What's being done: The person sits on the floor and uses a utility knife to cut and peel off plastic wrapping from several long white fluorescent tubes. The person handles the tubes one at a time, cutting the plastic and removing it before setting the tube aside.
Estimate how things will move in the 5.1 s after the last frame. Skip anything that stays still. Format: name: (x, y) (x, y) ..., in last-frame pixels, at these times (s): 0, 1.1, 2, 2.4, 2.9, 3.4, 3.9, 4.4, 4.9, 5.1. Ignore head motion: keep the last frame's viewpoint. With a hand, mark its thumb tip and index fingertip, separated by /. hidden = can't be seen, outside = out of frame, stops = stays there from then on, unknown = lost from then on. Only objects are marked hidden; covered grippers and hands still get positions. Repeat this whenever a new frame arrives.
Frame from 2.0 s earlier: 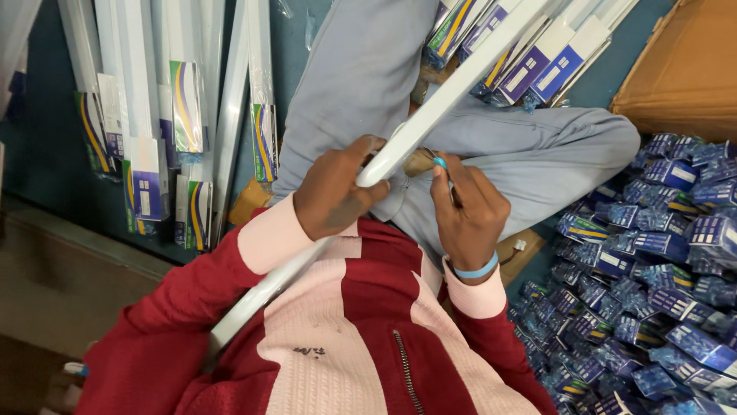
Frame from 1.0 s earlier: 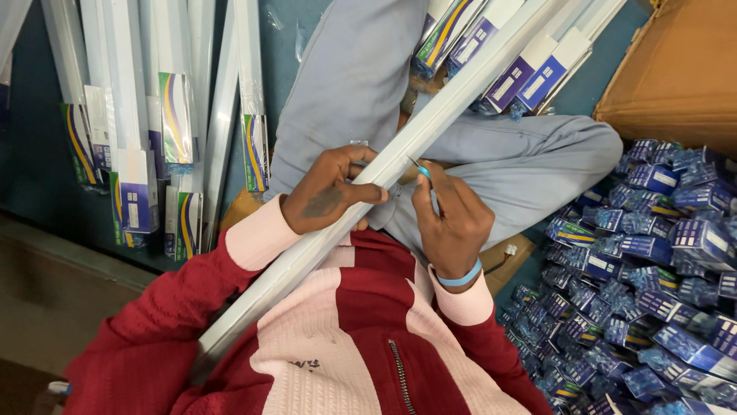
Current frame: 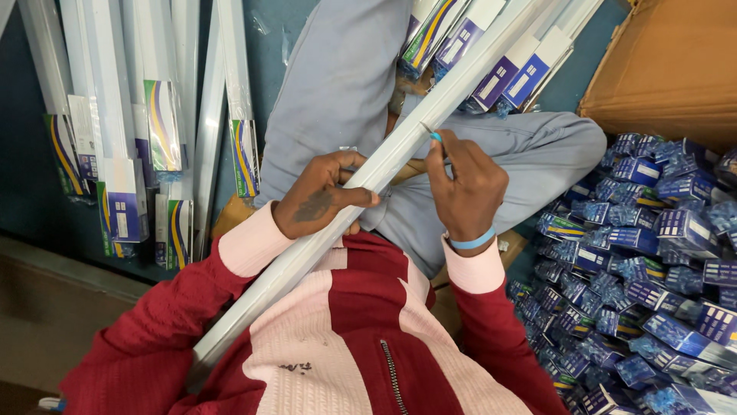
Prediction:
blue utility knife: (441, 146) (479, 124) (457, 159) (484, 134) (469, 147) (410, 176) (463, 172) (600, 7) (559, 19) (558, 8)
wrapped white tube light: (405, 138) (386, 146) (394, 149) (397, 149) (404, 145) (414, 142) (504, 91) outside outside outside
left hand: (376, 199)/(377, 179) (373, 202)/(375, 185) (375, 199)/(375, 184) (373, 198)/(376, 186) (371, 195)/(375, 181) (371, 196)/(376, 183) (424, 141)/(425, 122) (477, 116)/(479, 77) (443, 132)/(466, 81) outside
right hand: (436, 143)/(440, 131) (439, 132)/(436, 122) (414, 169)/(413, 156) (445, 140)/(441, 136) (436, 141)/(455, 126) (397, 166)/(398, 163) (440, 161)/(440, 139) outside (538, 20)/(597, 14) (524, 8)/outside

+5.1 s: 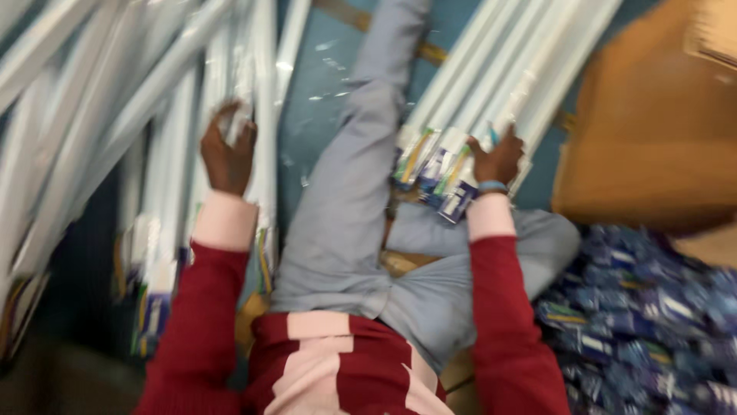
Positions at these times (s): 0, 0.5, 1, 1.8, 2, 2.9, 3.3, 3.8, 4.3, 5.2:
blue utility knife: (494, 137) (502, 219) (512, 234) (412, 230) (415, 231) (436, 281) (400, 273) (398, 276) (389, 270) (405, 247)
wrapped white tube light: (524, 86) (407, 194) stops
wrapped white tube light: (167, 75) (179, 65) (183, 76) (368, 223) (354, 237) (283, 278) (326, 254) (345, 251) (348, 246) (350, 244)
left hand: (248, 123)/(238, 107) (144, 154)/(122, 120) (195, 152)/(165, 130) (363, 270)/(357, 215) (374, 267)/(365, 210) (329, 314)/(342, 245) (356, 277)/(351, 225) (362, 278)/(367, 238) (363, 277)/(366, 241) (361, 279)/(365, 244)
right hand: (470, 139)/(514, 126) (481, 206)/(490, 201) (487, 223)/(490, 217) (404, 210)/(396, 180) (394, 222)/(388, 187) (420, 274)/(430, 257) (392, 273)/(396, 255) (393, 273)/(396, 258) (387, 272)/(387, 255) (402, 247)/(402, 233)

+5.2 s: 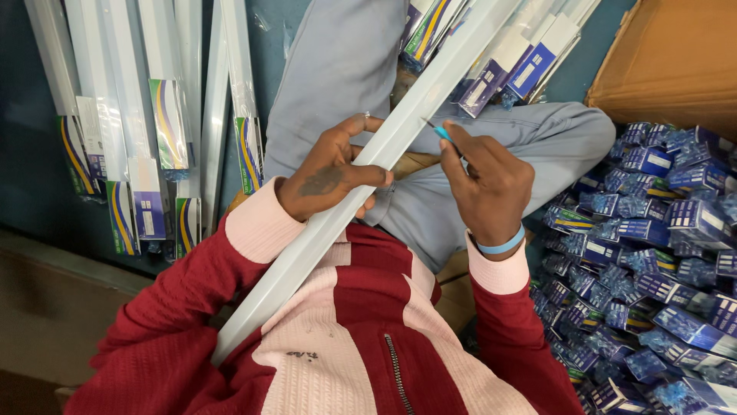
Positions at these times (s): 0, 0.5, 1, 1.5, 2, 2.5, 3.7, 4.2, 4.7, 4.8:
blue utility knife: (449, 141) (457, 151) (459, 135) (488, 107) (465, 146) (489, 110) (569, 151) (472, 141) (497, 168) (504, 160)
wrapped white tube light: (400, 130) (397, 127) (394, 130) (395, 132) (396, 133) (394, 135) (396, 126) (410, 132) (427, 141) (427, 141)
left hand: (389, 179)/(393, 135) (384, 179)/(388, 138) (383, 180)/(389, 139) (385, 182)/(387, 141) (379, 173)/(391, 143) (378, 175)/(390, 142) (379, 162)/(390, 118) (403, 187)/(388, 120) (413, 147)/(425, 116) (415, 148)/(425, 119)
right hand: (444, 141)/(448, 122) (447, 152)/(452, 134) (447, 137)/(413, 132) (462, 107)/(443, 107) (446, 151)/(426, 142) (462, 116)/(446, 116) (548, 143)/(575, 132) (439, 121)/(430, 111) (480, 162)/(487, 147) (498, 157)/(492, 142)

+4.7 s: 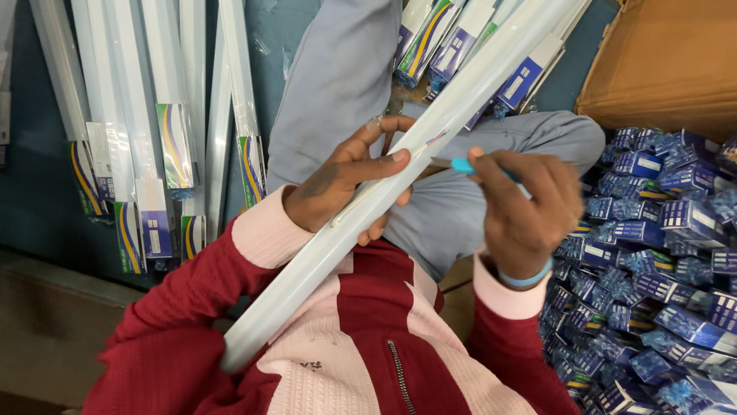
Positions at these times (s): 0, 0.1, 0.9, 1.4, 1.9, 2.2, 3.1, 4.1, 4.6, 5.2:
blue utility knife: (484, 169) (490, 162) (504, 144) (495, 149) (487, 142) (493, 137) (478, 100) (456, 94) (558, 8) (559, 29)
wrapped white tube light: (417, 148) (417, 148) (425, 150) (442, 150) (446, 132) (448, 128) (432, 103) (479, 30) outside outside
left hand: (403, 153)/(415, 125) (405, 154)/(415, 127) (405, 159)/(413, 135) (436, 158)/(433, 133) (422, 133)/(416, 135) (428, 144)/(418, 134) (367, 132)/(374, 141) (499, 4)/outside (464, 118)/(462, 44) (471, 104)/(481, 43)
right hand: (468, 164)/(472, 150) (485, 159)/(476, 145) (515, 143)/(496, 132) (487, 122)/(460, 117) (471, 118)/(446, 125) (470, 115)/(451, 122) (448, 84)/(432, 101) (411, 99)/(442, 54) (536, 3)/(563, 11) (527, 20)/(551, 25)

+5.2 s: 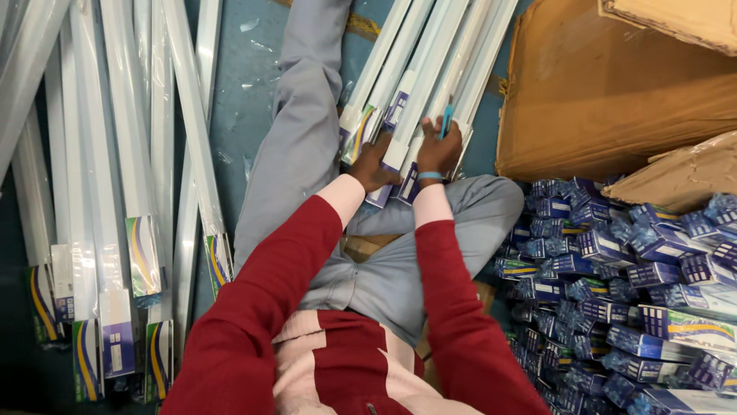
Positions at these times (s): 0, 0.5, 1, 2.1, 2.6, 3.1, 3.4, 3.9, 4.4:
blue utility knife: (447, 119) (440, 143) (439, 218) (362, 181) (394, 211) (354, 248) (358, 250) (360, 264) (394, 254)
wrapped white tube light: (424, 78) (407, 67) (334, 141) stops
wrapped white tube light: (196, 124) (196, 124) (171, 143) (326, 184) (309, 223) (301, 242) (301, 245) (312, 250) (312, 249)
left hand: (398, 180)/(395, 135) (379, 143)/(375, 108) (204, 181)/(169, 156) (327, 253)/(304, 191) (319, 253)/(321, 204) (319, 267)/(320, 222) (321, 269)/(322, 221) (328, 275)/(331, 227) (327, 274)/(335, 226)
right hand: (423, 115)/(441, 117) (425, 137)/(430, 135) (431, 214)/(431, 207) (346, 174)/(332, 154) (384, 220)/(389, 196) (354, 249)/(351, 234) (359, 252)/(356, 236) (360, 265)/(357, 248) (390, 252)/(391, 236)

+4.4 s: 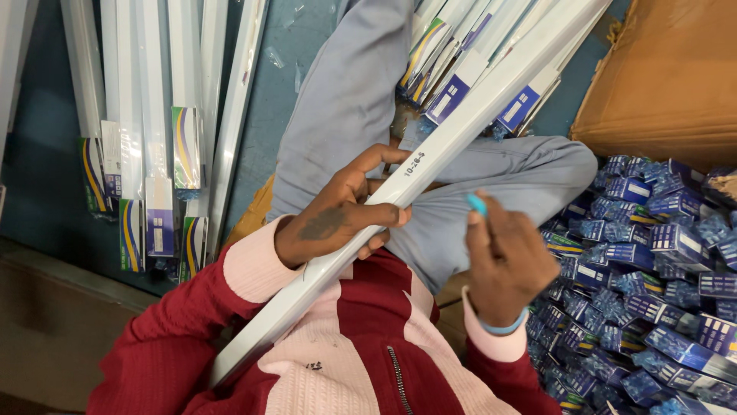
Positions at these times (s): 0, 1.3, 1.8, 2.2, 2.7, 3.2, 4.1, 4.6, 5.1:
blue utility knife: (480, 210) (479, 188) (536, 151) (488, 197) (536, 163) (537, 192) (566, 166) (460, 170) (496, 174)
wrapped white tube light: (405, 184) (407, 185) (411, 186) (410, 185) (412, 188) (416, 187) (401, 164) (419, 158) (422, 159)
left hand: (405, 215)/(418, 162) (403, 218)/(420, 163) (402, 221)/(422, 163) (401, 215)/(420, 162) (401, 220)/(424, 171) (407, 219)/(424, 173) (391, 215)/(391, 133) (426, 183)/(418, 134) (431, 189)/(427, 126)
right hand: (475, 206)/(484, 189) (458, 184)/(450, 174) (512, 146)/(510, 136) (490, 194)/(465, 183) (519, 151)/(513, 147) (479, 189)/(516, 155) (548, 169)/(571, 158) (442, 174)/(445, 160) (473, 175)/(481, 158)

